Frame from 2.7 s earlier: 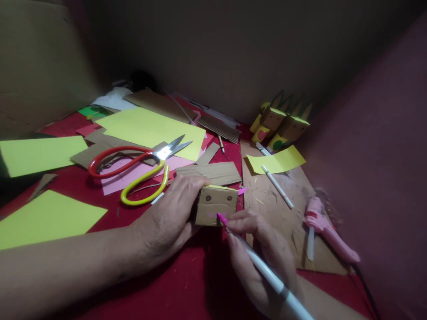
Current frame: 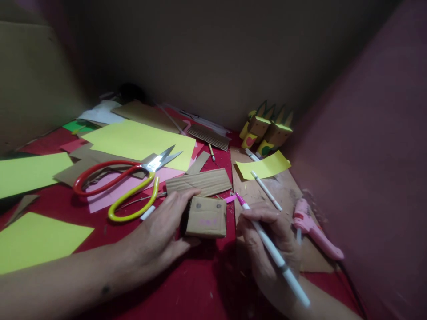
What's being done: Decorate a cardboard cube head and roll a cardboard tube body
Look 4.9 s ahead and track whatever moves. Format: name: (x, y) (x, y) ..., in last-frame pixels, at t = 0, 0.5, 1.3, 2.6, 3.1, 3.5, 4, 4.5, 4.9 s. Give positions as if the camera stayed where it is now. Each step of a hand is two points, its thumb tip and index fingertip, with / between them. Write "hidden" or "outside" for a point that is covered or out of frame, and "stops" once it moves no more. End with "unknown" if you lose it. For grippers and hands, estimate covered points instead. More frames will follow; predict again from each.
cardboard cube head with yellow top: (206, 218) (213, 223) (223, 228) stops
white marker with pink tip: (271, 248) (271, 243) (302, 231) (287, 207) (282, 210) (277, 212) (265, 190) (264, 193) (268, 194)
small white marker cap: (147, 213) (147, 213) (149, 211) (230, 189) (230, 192) (237, 203) (238, 182) hidden hidden
left hand: (197, 231)/(203, 195) (203, 239)/(209, 201) (151, 212)/(148, 216) (235, 190)/(231, 193) (237, 193)/(232, 198) (240, 203)/(237, 209) (244, 186)/(236, 188) (260, 177)/(252, 175) (237, 152)/(231, 147)
right hand: (248, 225)/(243, 223) (253, 216)/(245, 211) (282, 203)/(269, 197) (282, 198)/(276, 200) (277, 203)/(270, 202) (277, 206)/(266, 212) (283, 202)/(258, 207) (269, 269)/(267, 280) (256, 249)/(253, 260)

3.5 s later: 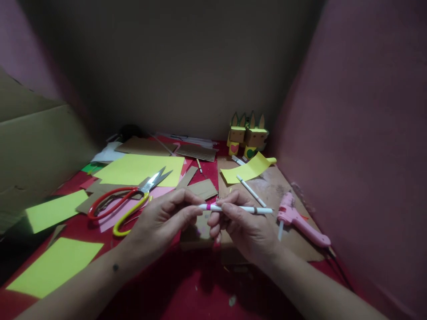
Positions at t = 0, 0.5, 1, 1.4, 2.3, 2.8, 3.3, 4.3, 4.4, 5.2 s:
cardboard cube head with yellow top: (197, 233) (197, 233) (197, 233) (197, 233) (197, 233) (203, 230) (203, 213) stops
white marker with pink tip: (239, 209) (229, 192) (247, 194) (252, 195) stops
small white marker cap: (202, 207) (202, 190) hidden hidden hidden hidden hidden hidden hidden hidden
left hand: (201, 206)/(204, 211) (204, 192)/(203, 195) (239, 180)/(232, 180) (213, 162)/(210, 159) (178, 268)/(200, 213) (190, 241)/(203, 215) (197, 237)/(206, 203) (198, 229)/(205, 194) (198, 229)/(206, 194) (194, 230)/(202, 190)
right hand: (223, 204)/(223, 210) (226, 199)/(219, 207) (212, 252)/(224, 265) (212, 241)/(219, 251) (235, 201)/(234, 189) (216, 246)/(205, 199) (215, 227)/(211, 196) (221, 223)/(210, 196) (220, 224)/(208, 197) (217, 223)/(215, 192)

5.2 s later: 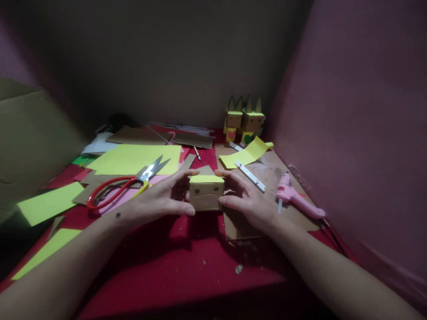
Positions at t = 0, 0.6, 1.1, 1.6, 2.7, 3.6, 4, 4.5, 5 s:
cardboard cube head with yellow top: (206, 193) (207, 194) (207, 193) (205, 192) (235, 170) (235, 180) stops
rectangular corrugated cardboard strip: (197, 172) (197, 172) (197, 172) (197, 172) (191, 181) (172, 157) (179, 164) (193, 175) (189, 172)
left hand: (197, 211)/(201, 175) (198, 208)/(203, 178) (197, 209)/(203, 176) (198, 211)/(206, 177) (187, 192)/(183, 170) (178, 164)/(163, 157) (182, 169)/(169, 160) (194, 185)/(185, 177) (191, 182)/(180, 171)
right hand: (219, 202)/(215, 175) (220, 201)/(215, 176) (220, 203)/(215, 176) (219, 206)/(214, 176) (240, 181)/(244, 157) (248, 186)/(236, 163) (262, 161)/(256, 158) (252, 175)/(248, 172) (199, 231)/(195, 230)

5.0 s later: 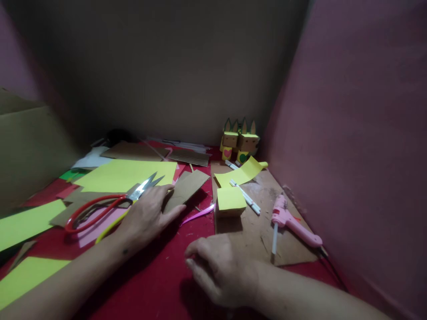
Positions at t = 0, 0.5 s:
rectangular corrugated cardboard strip: (183, 192) (190, 201)
left hand: (184, 203)/(174, 189) (189, 210)/(181, 198)

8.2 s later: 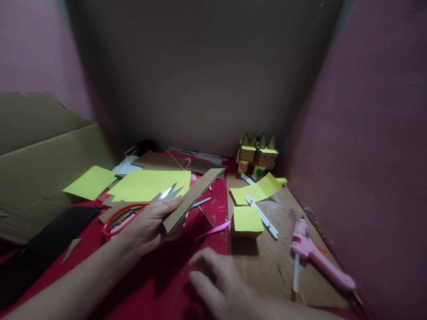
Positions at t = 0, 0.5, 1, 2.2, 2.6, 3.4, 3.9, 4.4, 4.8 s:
rectangular corrugated cardboard strip: (191, 199) (212, 242) (209, 267) (203, 254) (199, 259) (197, 266) stops
left hand: (190, 202)/(190, 204) (206, 247)/(209, 255) (195, 228)/(200, 221) (190, 212)/(191, 216) (188, 209)/(191, 216) (199, 228)/(202, 211) (198, 227)/(201, 212) (198, 227)/(201, 215) (199, 228)/(200, 218)
right hand: (190, 274)/(188, 272) (215, 253)/(203, 227) (209, 235)/(178, 259) (215, 232)/(180, 264) (201, 273)/(184, 267) (180, 300)/(184, 266) (179, 292)/(185, 269) (182, 293)/(186, 270) (191, 285)/(185, 269)

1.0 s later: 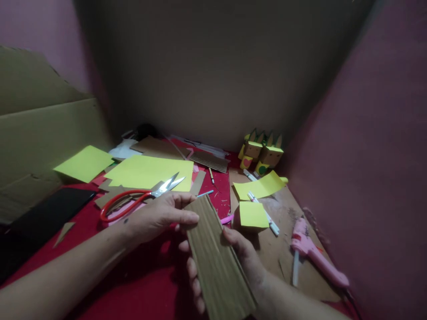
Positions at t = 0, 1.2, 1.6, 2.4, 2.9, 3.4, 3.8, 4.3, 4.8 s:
rectangular corrugated cardboard strip: (217, 260) (209, 246) (207, 251) (206, 258) (207, 256) (208, 255) (208, 257) (210, 256) (206, 248)
left hand: (202, 220)/(205, 213) (196, 203)/(196, 207) (195, 200)/(196, 208) (207, 220)/(207, 203) (205, 219)/(206, 204) (206, 219)/(206, 207) (206, 220)/(206, 210) (209, 217)/(206, 209) (201, 207)/(194, 211)
right hand: (214, 228)/(183, 250) (218, 225)/(185, 255) (211, 265)/(188, 257) (190, 291)/(187, 257) (189, 283)/(189, 260) (192, 284)/(190, 260) (202, 277)/(189, 260) (209, 269)/(187, 262) (222, 226)/(181, 263)

